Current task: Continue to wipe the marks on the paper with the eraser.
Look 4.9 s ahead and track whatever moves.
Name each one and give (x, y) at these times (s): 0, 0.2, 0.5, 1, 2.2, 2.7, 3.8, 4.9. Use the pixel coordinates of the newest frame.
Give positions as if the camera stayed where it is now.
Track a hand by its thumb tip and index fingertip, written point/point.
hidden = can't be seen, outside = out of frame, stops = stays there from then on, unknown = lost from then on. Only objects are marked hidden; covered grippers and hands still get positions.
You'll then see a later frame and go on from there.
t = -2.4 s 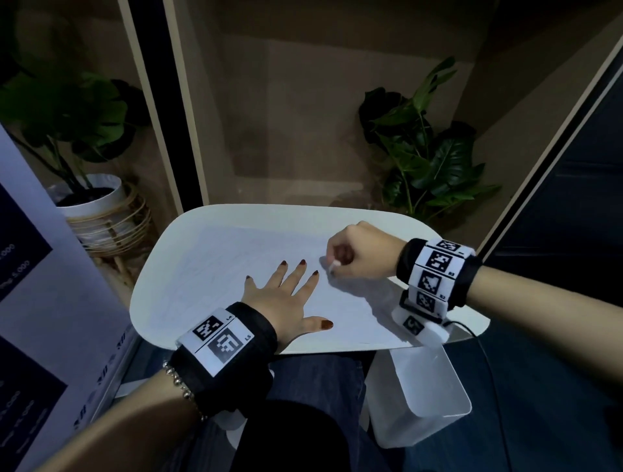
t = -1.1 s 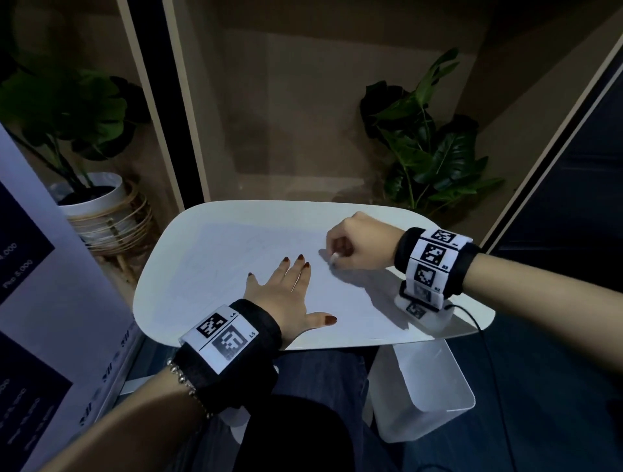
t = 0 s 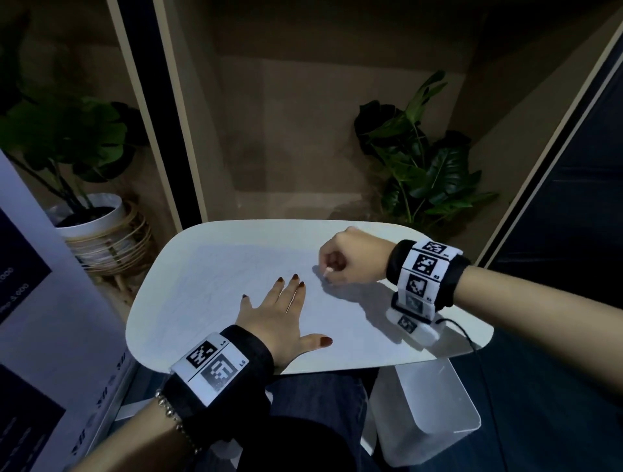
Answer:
small white eraser: (327, 273) (334, 272) (316, 288) (320, 283) (313, 298) (311, 297) (321, 278) (333, 304)
left hand: (328, 337)/(302, 284) (328, 337)/(299, 284) (327, 337)/(299, 283) (327, 336)/(296, 282) (328, 335)/(297, 282) (328, 333)/(286, 280) (323, 334)/(287, 279) (329, 346)/(322, 292)
right hand: (329, 273)/(330, 275) (335, 276)/(338, 276) (317, 289)/(318, 290) (319, 290)/(321, 287) (312, 300)/(315, 300) (312, 293)/(313, 297) (323, 274)/(327, 276) (336, 299)/(337, 303)

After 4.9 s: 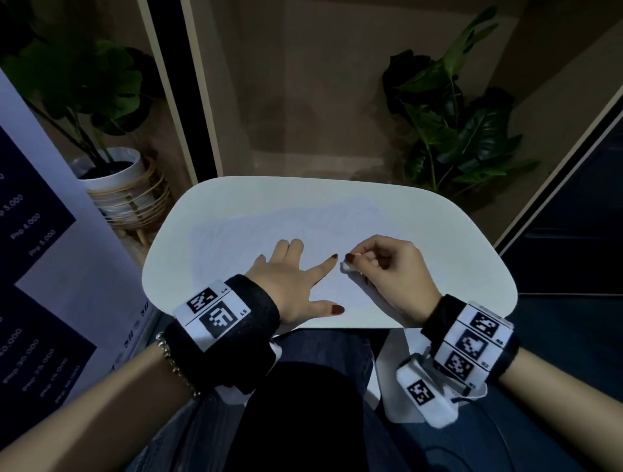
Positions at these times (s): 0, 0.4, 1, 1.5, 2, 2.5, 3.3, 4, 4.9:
small white eraser: (348, 264) (342, 271) (338, 286) (349, 281) (356, 281) (349, 287) (378, 277) (370, 251) (329, 268)
white sheet of paper: (300, 258) (300, 258) (300, 258) (300, 258) (300, 258) (300, 258) (300, 258) (296, 262) (291, 267)
left hand: (341, 304)/(337, 252) (337, 313)/(331, 252) (337, 316)/(331, 253) (336, 314)/(331, 252) (335, 314)/(329, 253) (336, 314)/(330, 252) (336, 314)/(330, 254) (333, 315)/(317, 246) (329, 301)/(319, 243)
right hand: (351, 259)/(352, 263) (341, 270)/(345, 274) (337, 287)/(337, 288) (350, 286)/(349, 286) (354, 284)/(351, 283) (345, 290)/(343, 289) (375, 282)/(380, 284) (375, 248)/(374, 251) (331, 265)/(330, 270)

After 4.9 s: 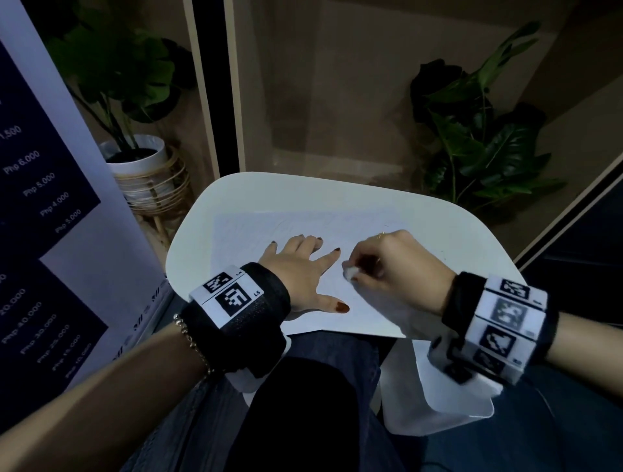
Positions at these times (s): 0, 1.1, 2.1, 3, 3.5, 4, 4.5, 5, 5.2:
small white eraser: (349, 272) (343, 273) (350, 275) (364, 275) (349, 258) (358, 236) (352, 255) (353, 243) (351, 234)
left hand: (347, 305)/(340, 246) (345, 308)/(336, 247) (344, 308)/(335, 245) (351, 291)/(334, 241) (350, 294)/(336, 243) (350, 294)/(326, 239) (349, 293)/(326, 240) (350, 294)/(334, 243) (349, 293)/(335, 242)
right hand: (352, 269)/(351, 274) (345, 272)/(340, 274) (350, 274)/(345, 276) (364, 276)/(365, 273) (349, 259)/(347, 257) (359, 235)/(360, 235) (354, 255)/(352, 253) (350, 244)/(351, 242) (349, 235)/(350, 235)

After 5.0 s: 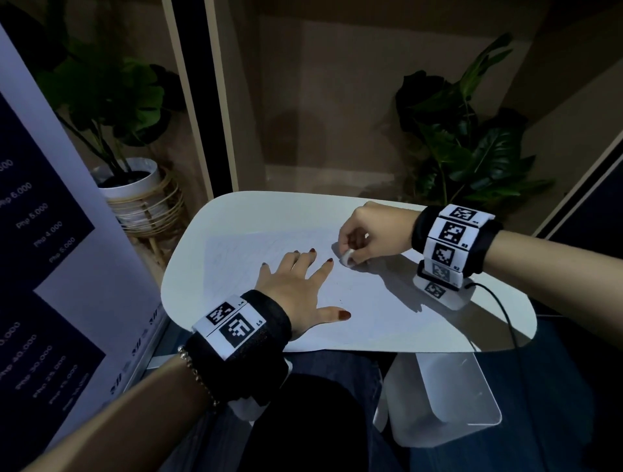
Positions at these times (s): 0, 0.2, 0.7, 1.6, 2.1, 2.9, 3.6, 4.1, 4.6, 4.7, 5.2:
small white eraser: (348, 258) (346, 248) (352, 263) (353, 264) (384, 247) (361, 270) (332, 267) (336, 263) (340, 260) (347, 259) (359, 249)
white sheet of paper: (305, 284) (305, 284) (305, 284) (305, 284) (301, 288) (294, 293) stops
left hand: (347, 310)/(330, 258) (347, 309)/(330, 257) (347, 312)/(330, 258) (346, 316)/(331, 260) (334, 323)/(330, 263) (331, 305)/(323, 259) (331, 312)/(326, 260) stops
right hand: (345, 259)/(346, 257) (343, 250)/(345, 249) (352, 264)/(350, 263) (354, 267)/(350, 268) (381, 244)/(391, 249) (361, 264)/(369, 267) (331, 264)/(343, 264) (348, 245)/(360, 243) (341, 254)/(354, 255) (347, 256)/(359, 257) (358, 244)/(370, 247)

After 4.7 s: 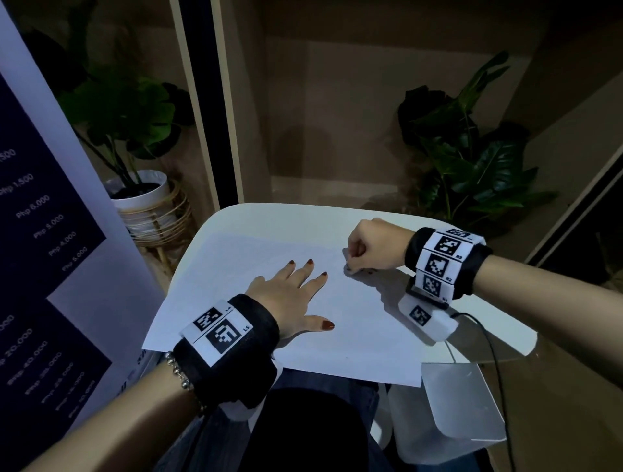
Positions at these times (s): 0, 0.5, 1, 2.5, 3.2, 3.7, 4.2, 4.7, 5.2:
small white eraser: (348, 270) (359, 260) hidden (352, 265) (346, 261) (331, 277) (333, 273) (335, 270) (336, 266)
right hand: (347, 266)/(359, 267) (359, 255)/(371, 258) (374, 248)/(384, 249) (349, 262)/(359, 262) (347, 262)/(358, 259) (331, 276)/(342, 272) (354, 252)/(367, 250) (346, 252)/(360, 249) (336, 265)/(350, 261)

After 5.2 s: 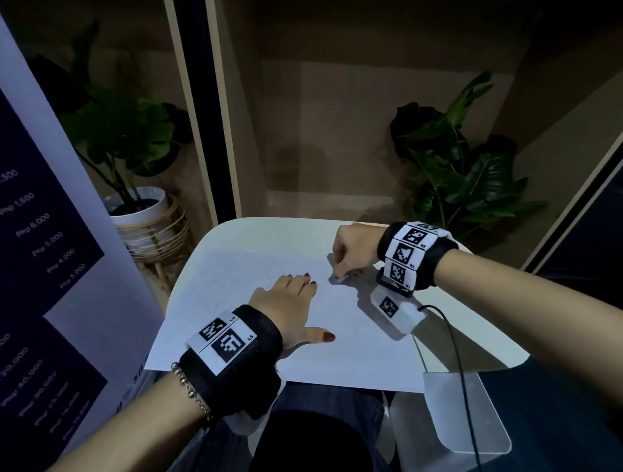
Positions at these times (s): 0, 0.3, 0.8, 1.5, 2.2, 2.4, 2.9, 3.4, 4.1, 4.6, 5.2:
small white eraser: (333, 278) hidden hidden hidden hidden (344, 264) (364, 324) (383, 302) (357, 284) (339, 328) (382, 286)
white sheet of paper: (295, 313) (295, 313) (295, 313) (295, 313) (295, 313) (295, 313) (300, 314) (310, 314) stops
left hand: (332, 334)/(315, 281) (332, 334)/(315, 281) (333, 334)/(316, 281) (333, 334)/(315, 281) (333, 333)/(315, 281) (333, 330)/(316, 280) (334, 334)/(319, 281) (305, 351)/(307, 281) (305, 351)/(304, 279) stops
right hand: (333, 277)/(346, 273) (336, 270)/(352, 266) (338, 267)/(354, 261) (329, 269)/(343, 268) (350, 264)/(370, 257) (345, 263)/(354, 264) (368, 315)/(368, 323) (384, 297)/(382, 303) (357, 288)/(353, 286) (342, 319)/(339, 324) (380, 284)/(377, 288)

